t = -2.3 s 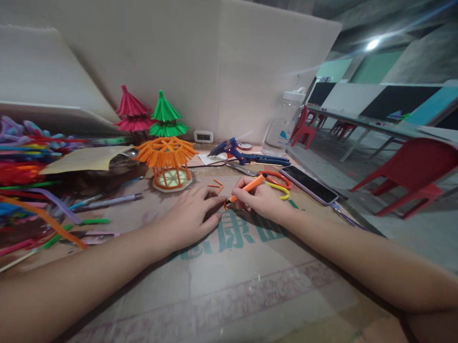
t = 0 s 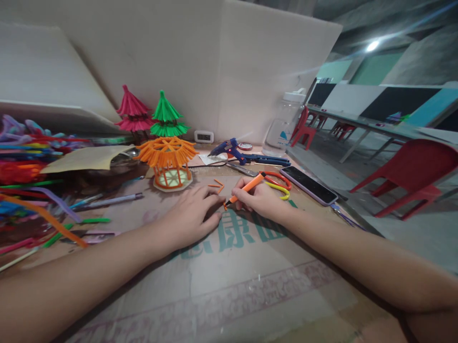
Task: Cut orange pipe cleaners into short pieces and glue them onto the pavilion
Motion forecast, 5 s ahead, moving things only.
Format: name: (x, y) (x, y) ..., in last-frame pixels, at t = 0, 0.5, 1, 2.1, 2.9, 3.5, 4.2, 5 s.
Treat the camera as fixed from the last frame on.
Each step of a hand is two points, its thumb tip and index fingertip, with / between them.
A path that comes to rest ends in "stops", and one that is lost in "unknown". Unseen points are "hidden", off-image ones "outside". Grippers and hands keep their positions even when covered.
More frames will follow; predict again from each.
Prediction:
orange marker pen: (245, 190) (245, 190) (246, 188) (245, 186) (246, 186) (261, 170) (239, 203) (242, 198)
short orange stick: (225, 207) (224, 207) (224, 203) (224, 202) (222, 199) (217, 192) hidden hidden
left hand: (222, 212)/(226, 205) (221, 211)/(227, 198) (223, 218)/(225, 217) (221, 218)/(229, 211) (221, 216)/(228, 209) (218, 213)/(222, 213) (218, 212)/(222, 199) (221, 215)/(220, 219)
right hand: (230, 191)/(237, 197) (230, 191)/(237, 197) (230, 191)/(238, 196) (232, 190)/(234, 193) (233, 186)/(233, 192) (251, 179)/(253, 171) (232, 209)/(231, 204) (231, 202)/(235, 198)

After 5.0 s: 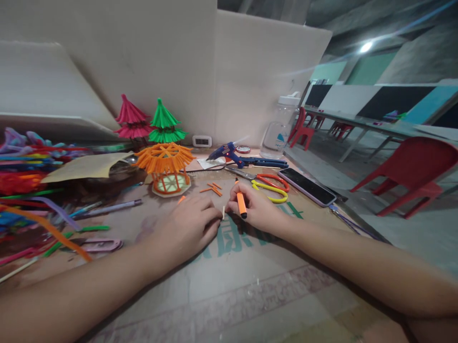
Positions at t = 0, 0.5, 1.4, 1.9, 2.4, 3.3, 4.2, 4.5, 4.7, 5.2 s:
orange marker pen: (240, 202) (240, 202) (243, 191) stops
left hand: (220, 220)/(220, 223) (221, 223)/(225, 223) (222, 224)/(227, 223) (221, 224)/(227, 224) (218, 219)/(229, 212) (218, 219)/(227, 214) (218, 219)/(227, 214) (218, 219)/(226, 214) (219, 219)/(224, 213) (222, 225)/(228, 225)
right hand: (230, 206)/(233, 202) (228, 204)/(231, 203) (230, 195)/(235, 198) (232, 202)/(236, 202) (233, 203)/(237, 203) (231, 203)/(237, 203) (232, 203)/(237, 203) (230, 199)/(235, 201) stops

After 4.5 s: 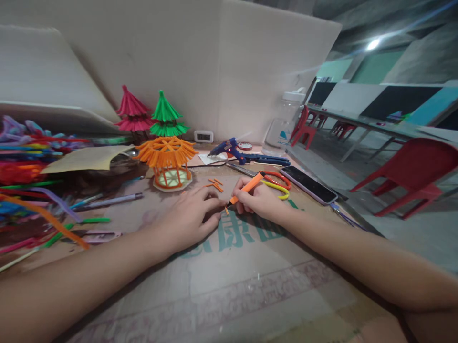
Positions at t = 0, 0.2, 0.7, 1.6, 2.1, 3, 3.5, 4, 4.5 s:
left hand: (218, 214)/(227, 209) (220, 214)/(225, 209) (222, 220)/(229, 220) (222, 220)/(228, 221) (222, 219)/(228, 220) (217, 210)/(229, 207) (217, 210)/(230, 206) (216, 210)/(228, 206) (216, 211)/(226, 208)

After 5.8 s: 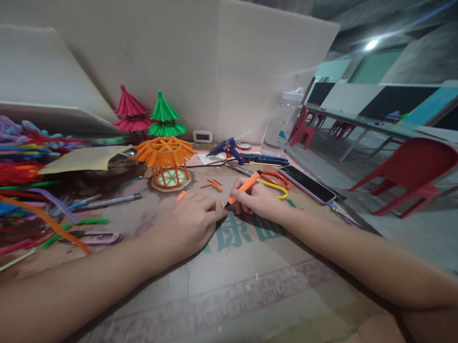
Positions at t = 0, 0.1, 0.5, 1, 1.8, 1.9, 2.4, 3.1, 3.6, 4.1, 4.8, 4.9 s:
left hand: (219, 217)/(226, 219) (218, 216)/(227, 219) (217, 217)/(227, 219) (218, 218)/(225, 219) (215, 211)/(223, 210) (214, 208)/(224, 205) (214, 210)/(224, 210) (214, 209)/(222, 208) (213, 209)/(220, 210) stops

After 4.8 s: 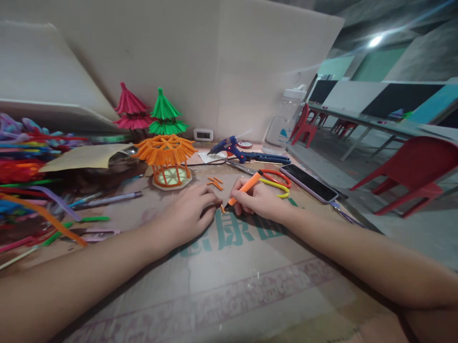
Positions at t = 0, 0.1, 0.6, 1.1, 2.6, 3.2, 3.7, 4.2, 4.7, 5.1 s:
left hand: (214, 208)/(218, 210) (214, 207)/(218, 210) (214, 207)/(218, 210) (216, 217)/(219, 219) (216, 220)/(219, 220) (212, 208)/(220, 205) stops

